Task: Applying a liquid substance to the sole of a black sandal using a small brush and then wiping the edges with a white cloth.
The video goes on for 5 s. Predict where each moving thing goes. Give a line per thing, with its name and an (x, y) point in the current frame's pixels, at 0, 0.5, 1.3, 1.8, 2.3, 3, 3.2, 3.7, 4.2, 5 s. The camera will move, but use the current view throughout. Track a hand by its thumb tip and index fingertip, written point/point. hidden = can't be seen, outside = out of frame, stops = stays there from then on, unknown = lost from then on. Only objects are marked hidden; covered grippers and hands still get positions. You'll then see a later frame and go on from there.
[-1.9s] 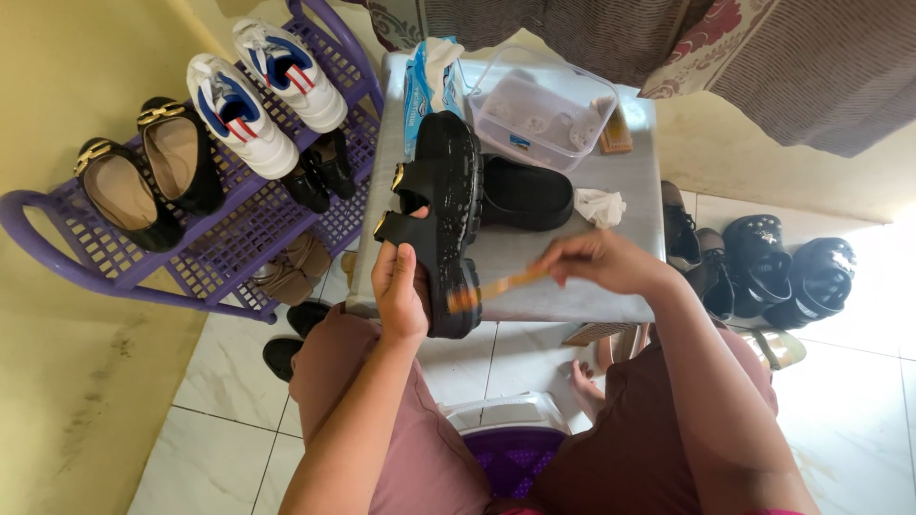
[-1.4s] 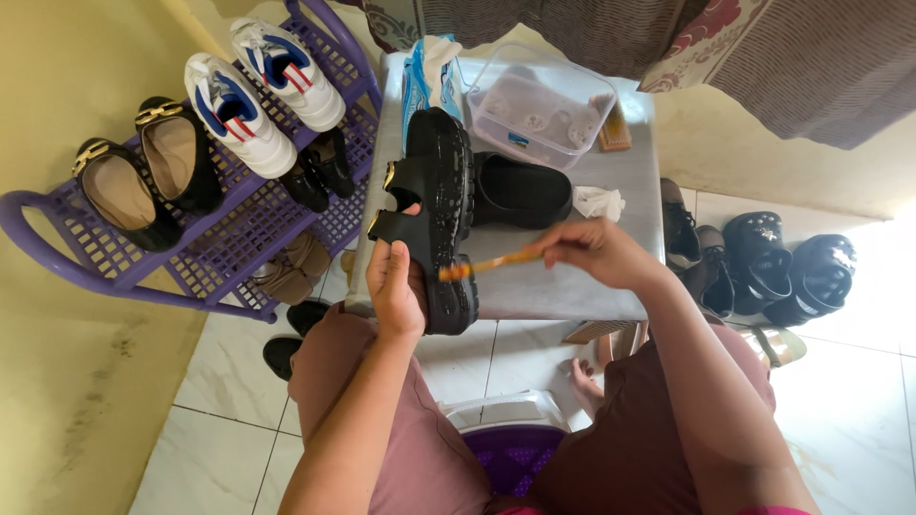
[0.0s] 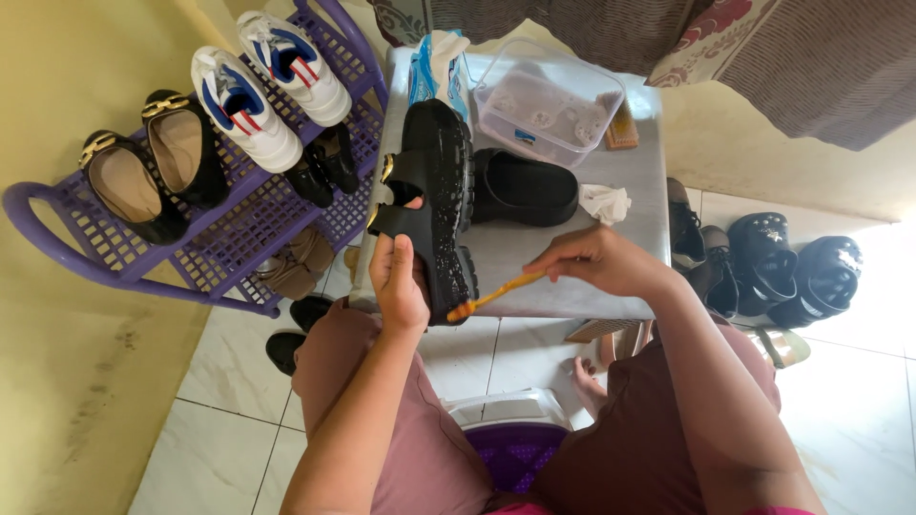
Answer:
black platform sandal with gold buckles: (437, 212) (436, 210) (431, 211) (438, 213) (449, 217) (472, 229) (473, 229) (470, 227) (458, 222) (445, 212)
orange toothbrush: (518, 282) (513, 273) (515, 252) (518, 238) (541, 212) (578, 187) (578, 188) (571, 182) (538, 248) (526, 256)
left hand: (403, 234)/(412, 201) (398, 234)/(413, 204) (394, 234)/(413, 209) (397, 235)/(416, 209) (409, 237)/(430, 210) (431, 241)/(460, 238) (432, 240)/(459, 241) (422, 238)/(451, 234) (410, 237)/(436, 222) (398, 233)/(417, 207)
right hand: (545, 271)/(529, 272) (542, 266)/(527, 263) (545, 246)/(531, 241) (550, 238)/(537, 230) (569, 218)/(557, 204) (607, 199)/(595, 182) (606, 200)/(596, 186) (599, 199)/(588, 182) (573, 246)/(561, 245) (553, 252)/(540, 244)

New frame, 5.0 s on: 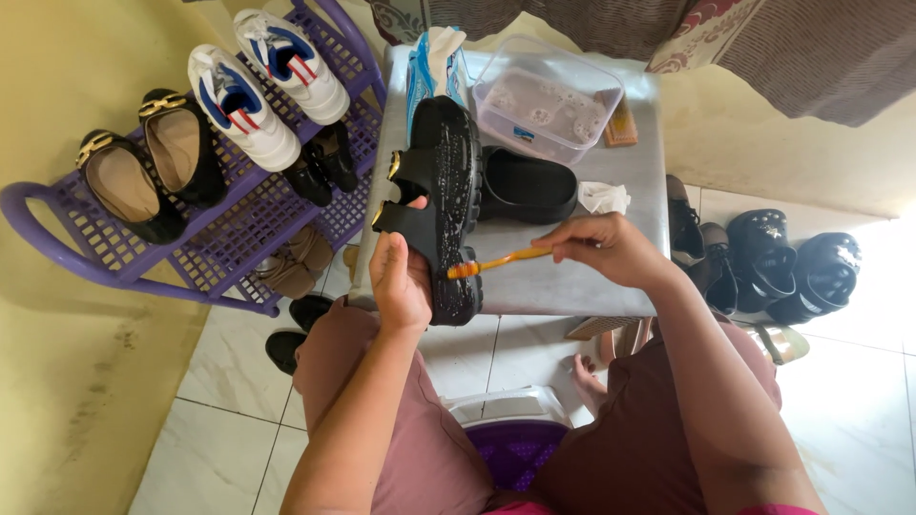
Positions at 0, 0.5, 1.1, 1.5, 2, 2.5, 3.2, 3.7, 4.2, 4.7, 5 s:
black platform sandal with gold buckles: (444, 210) (434, 208) (427, 208) (423, 205) (425, 207) (434, 210) (432, 205) (430, 208) (443, 211) (459, 218) (456, 220)
orange toothbrush: (525, 253) (520, 273) (525, 274) (522, 272) (522, 271) (523, 277) (520, 274) (515, 287) (527, 236) (539, 226) (536, 221)
left hand: (397, 231)/(415, 205) (389, 232)/(404, 202) (382, 233)/(394, 202) (382, 229)/(396, 202) (382, 227)/(402, 207) (392, 231)/(408, 206) (388, 228)/(398, 197) (386, 231)/(398, 200) (397, 232)/(411, 201) (405, 227)/(426, 207) (401, 220)/(425, 203)
right hand: (552, 250)/(539, 241) (551, 265)/(534, 263) (554, 271)/(540, 269) (552, 264)/(536, 262) (554, 262)/(541, 260) (549, 270)/(535, 269) (549, 267)/(537, 265) (541, 277)/(527, 279) (558, 238)/(545, 229) (569, 228)/(557, 220) (565, 223)/(553, 215)

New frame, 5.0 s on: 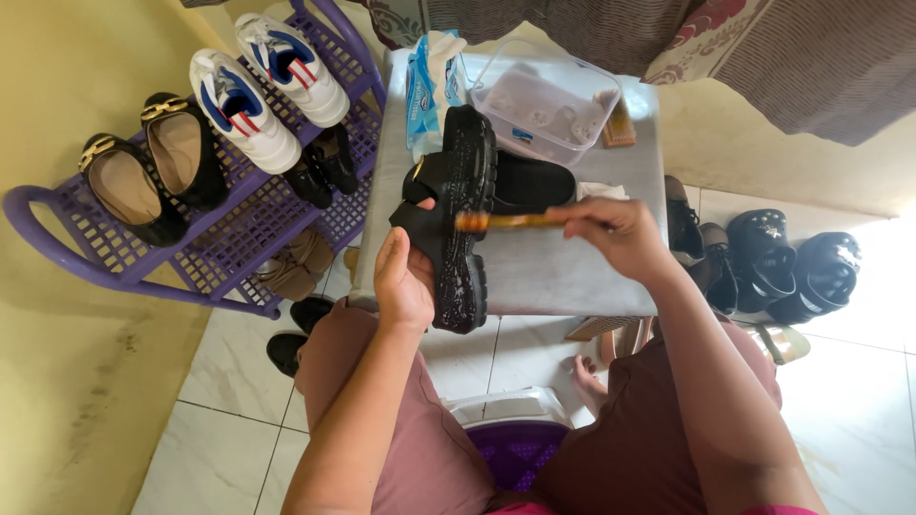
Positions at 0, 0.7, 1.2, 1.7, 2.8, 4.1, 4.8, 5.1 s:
orange toothbrush: (535, 220) (532, 238) (529, 236) (528, 268) (546, 234) (559, 202) (555, 220) (556, 228)
left hand: (401, 219)/(425, 202) (403, 216)/(426, 205) (403, 216)/(425, 205) (403, 216)/(424, 206) (418, 221)/(442, 219) (418, 229)/(441, 211) (427, 230)/(450, 213) (426, 230)/(449, 216)
right hand: (564, 222)/(552, 214) (562, 237)/(552, 229) (557, 235)/(545, 227) (551, 261)/(539, 258) (576, 231)/(566, 223) (591, 209)/(585, 199) (583, 219)/(576, 212) (583, 230)/(578, 223)

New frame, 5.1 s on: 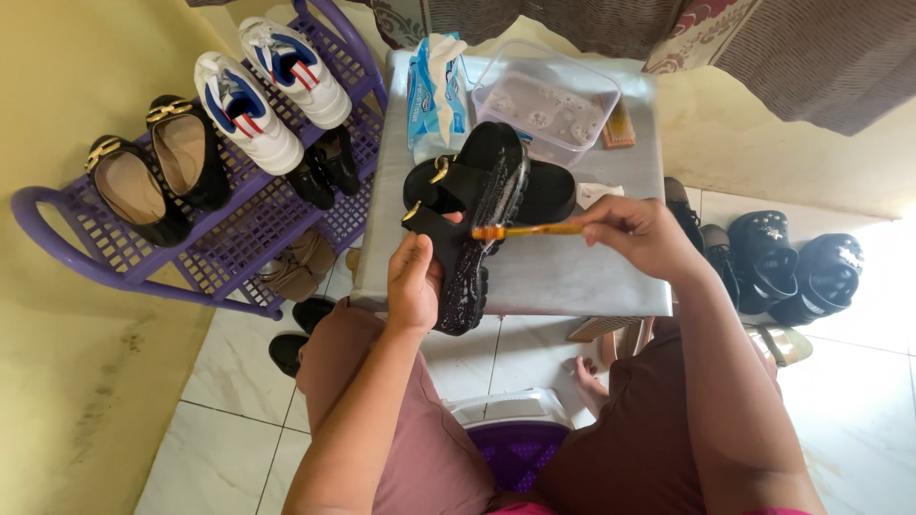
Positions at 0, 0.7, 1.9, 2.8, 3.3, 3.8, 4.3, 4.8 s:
orange toothbrush: (554, 229) (559, 223) (595, 188) (605, 189) (599, 193) (606, 179) (608, 173) (602, 178)
left hand: (425, 231)/(447, 217) (428, 230)/(454, 213) (428, 231)/(455, 232) stops
right hand: (580, 230)/(576, 224) (589, 225)/(581, 218) (626, 196)/(627, 183) (663, 170)/(651, 169) (656, 174)/(645, 174) (668, 162)/(653, 163) (674, 162)/(656, 161) (663, 165)/(647, 166)

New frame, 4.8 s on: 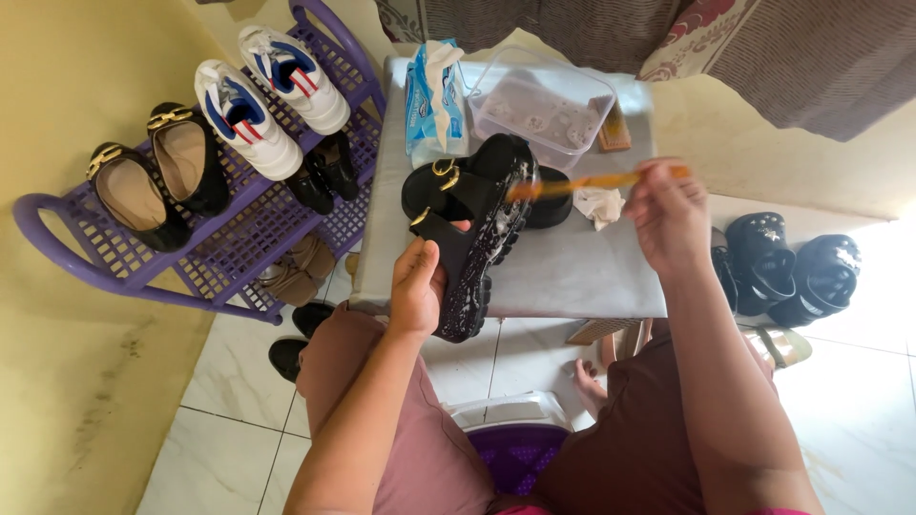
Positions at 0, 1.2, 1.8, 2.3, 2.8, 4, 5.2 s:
orange toothbrush: (598, 182) (595, 193) (620, 167) (627, 176) (624, 168) (604, 176) (578, 194)
right hand: (658, 169)/(642, 170) (656, 170)/(640, 175) (686, 160)/(667, 160) (691, 161)/(675, 165) (688, 161)/(672, 164) (668, 167)/(651, 167) (633, 178)/(616, 177)

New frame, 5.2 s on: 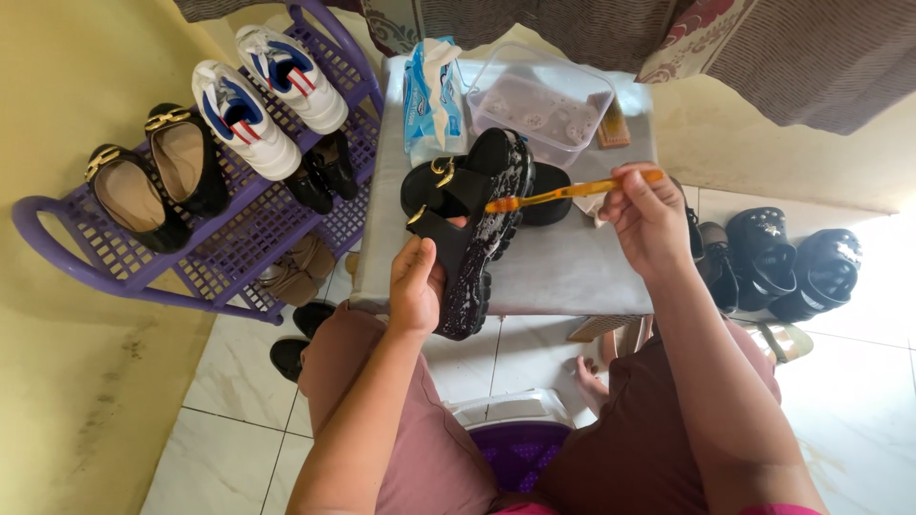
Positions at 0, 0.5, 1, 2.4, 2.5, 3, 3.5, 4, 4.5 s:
orange toothbrush: (577, 190) (571, 201) (570, 213) (535, 238) (532, 247) (540, 232) (548, 221) (552, 214) (552, 212)
left hand: (429, 233)/(452, 231) (434, 236)/(456, 226) (431, 237)/(453, 223) (415, 230)/(436, 220) (417, 229)/(437, 221) (419, 230)/(439, 219) (417, 230)/(438, 212) (417, 229)/(439, 220) (416, 228)/(437, 228)
right hand: (632, 174)/(615, 173) (625, 177)/(609, 178) (616, 184)/(603, 188) (577, 211)/(568, 209) (568, 220)/(563, 215) (576, 206)/(569, 204) (594, 195)/(582, 195) (604, 189)/(594, 188) (605, 187)/(590, 186)

